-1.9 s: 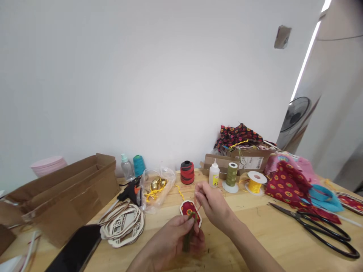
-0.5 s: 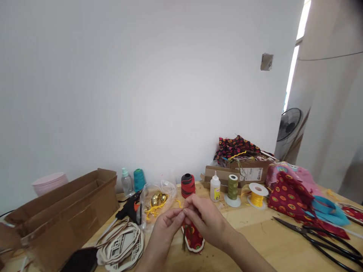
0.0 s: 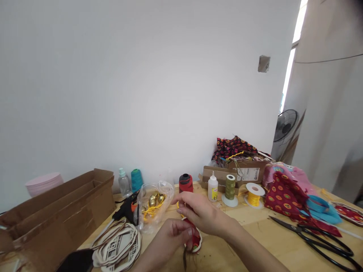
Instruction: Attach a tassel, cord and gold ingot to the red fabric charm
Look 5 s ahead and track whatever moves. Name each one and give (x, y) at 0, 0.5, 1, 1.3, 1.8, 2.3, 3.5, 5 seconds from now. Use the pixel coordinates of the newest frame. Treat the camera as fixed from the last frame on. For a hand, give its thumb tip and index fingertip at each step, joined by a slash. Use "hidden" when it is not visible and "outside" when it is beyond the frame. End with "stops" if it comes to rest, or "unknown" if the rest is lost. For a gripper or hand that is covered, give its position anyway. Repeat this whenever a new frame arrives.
olive green thread tassel: (185, 253) (194, 251) (186, 240) (186, 241) (182, 234) (182, 237) (180, 238) (173, 225)
left hand: (197, 227)/(199, 246) (194, 229)/(201, 242) (188, 220)/(191, 239) (187, 220)/(191, 231) (183, 225)/(182, 224) (182, 224)/(179, 223) (181, 222)/(185, 222) (173, 213)/(175, 213)
right hand: (183, 209)/(173, 206) (180, 213)/(173, 212) (191, 211)/(191, 216) (186, 222)/(184, 224) (184, 232)/(183, 221) (185, 227)/(179, 221) (184, 227)/(183, 229) (192, 221)/(194, 230)

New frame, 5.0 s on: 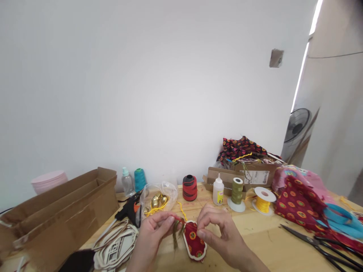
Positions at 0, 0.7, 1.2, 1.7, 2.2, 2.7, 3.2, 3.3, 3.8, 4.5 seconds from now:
olive green thread tassel: (176, 230) (172, 236) (180, 242) (195, 271) (188, 259) (186, 258) (190, 251) (191, 251) (189, 243) (190, 236)
thin red thread strand: hidden (182, 226) (189, 222) (209, 229) (190, 250) (209, 217) (206, 210) (206, 210) (206, 210) hidden
left hand: (176, 218)/(178, 218) (180, 219)/(181, 223) (185, 225)/(184, 224) (198, 248)/(200, 248) (191, 239)/(193, 246) (189, 235)/(190, 243) (188, 235)/(190, 234) (189, 236)/(191, 235) (187, 230)/(189, 227) (183, 227)/(198, 240)
right hand: (198, 230)/(199, 239) (195, 220)/(186, 226) (200, 210)/(198, 214) (213, 200)/(214, 203) (196, 241)/(186, 241) (211, 200)/(210, 193) (194, 223)/(194, 234) (196, 220)/(196, 231) (190, 226)/(193, 244) (201, 207)/(201, 218)

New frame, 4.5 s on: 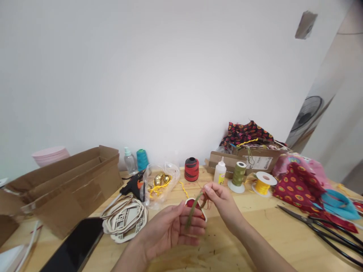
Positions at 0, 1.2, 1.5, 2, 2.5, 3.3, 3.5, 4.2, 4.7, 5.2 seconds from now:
olive green thread tassel: (193, 210) (194, 208) (193, 210) (194, 211) (194, 210) (196, 216) (199, 222) (182, 202) (184, 202) (187, 210)
left hand: (186, 203)/(201, 214) (190, 199)/(194, 192) (194, 203)/(199, 204) (194, 204)/(193, 217) (194, 204)/(193, 216) (194, 207)/(196, 219) (195, 209)/(196, 223) (181, 194)/(183, 203) stops
right hand: (205, 185)/(204, 195) (195, 200)/(195, 209) (195, 200)/(195, 209) (197, 200)/(197, 209) (199, 196)/(199, 207) (195, 200)/(195, 209) (193, 202)/(193, 211) (199, 198)/(195, 200) (188, 210)/(189, 218) (194, 208)/(182, 218)

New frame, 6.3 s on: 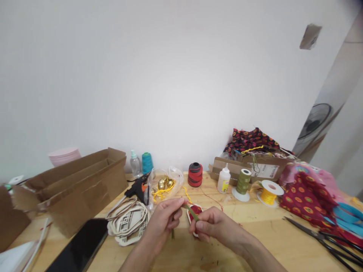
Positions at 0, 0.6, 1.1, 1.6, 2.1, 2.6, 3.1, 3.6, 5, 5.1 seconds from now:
olive green thread tassel: (191, 212) (186, 211) (185, 210) (184, 211) (178, 213) (179, 214) (182, 217) (179, 219) (186, 224) (185, 224)
left hand: (184, 198)/(189, 206) (183, 197)/(192, 199) (185, 197)/(190, 203) (184, 197)/(187, 199) (177, 195)/(179, 195) (179, 196)/(182, 196) (185, 198)/(189, 203) (188, 201)/(191, 209) (186, 203)/(188, 206) (185, 202)/(187, 204)
right hand: (197, 222)/(190, 235) (193, 220)/(184, 233) (185, 222)/(188, 230) (185, 222)/(188, 238) (192, 209)/(190, 230) (191, 211)/(187, 214) (195, 211)/(199, 227) (194, 218)/(199, 232) (195, 208)/(192, 213) (197, 207)/(193, 210)

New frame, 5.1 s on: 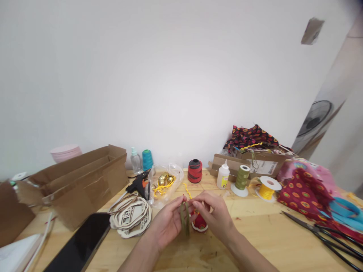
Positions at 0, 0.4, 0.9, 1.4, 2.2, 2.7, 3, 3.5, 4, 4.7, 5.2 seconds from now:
olive green thread tassel: (185, 218) (184, 205) (185, 209) (181, 216) (177, 212) (185, 218) (183, 215) (180, 209) (178, 212) (182, 212) (186, 211)
left hand: (185, 197)/(186, 199) (181, 192)/(184, 192) (186, 193)/(190, 196) (178, 192)/(178, 190) (173, 189)/(174, 187) (186, 195)/(188, 197) (187, 193)/(188, 195) (182, 190)/(182, 191) (185, 191)/(187, 199) (186, 195)/(187, 202) (187, 196)/(189, 204)
right hand: (196, 201)/(192, 204) (187, 211)/(187, 210) (185, 215)/(183, 224) (183, 224)/(187, 240) (187, 248)/(192, 249) (190, 212)/(187, 210) (188, 217)/(190, 219) (190, 212)/(193, 213) (196, 200)/(197, 205) (197, 221)/(190, 233) (193, 225)/(187, 237)

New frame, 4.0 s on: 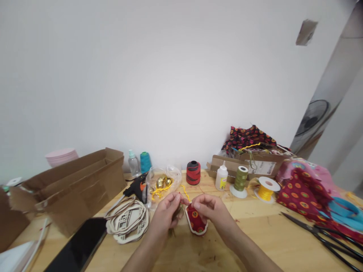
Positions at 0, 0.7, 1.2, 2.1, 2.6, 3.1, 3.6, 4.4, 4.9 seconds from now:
olive green thread tassel: (176, 215) (180, 215) (183, 214) (198, 238) (189, 229) (193, 217) (193, 219) (191, 215) (191, 214)
left hand: (183, 194)/(185, 202) (184, 198)/(184, 205) (185, 199)/(187, 207) (196, 221)/(202, 226) (192, 215)/(196, 218) (193, 213)/(201, 213) (195, 212)/(198, 217) (190, 207)/(191, 210) (190, 207)/(190, 203)
right hand: (194, 204)/(195, 208) (194, 225)/(187, 237) (190, 230)/(184, 242) (197, 208)/(192, 210) (193, 205)/(193, 205) (192, 206)/(193, 208) (194, 204)/(199, 204) (193, 207)/(192, 210) (193, 204)/(195, 210)

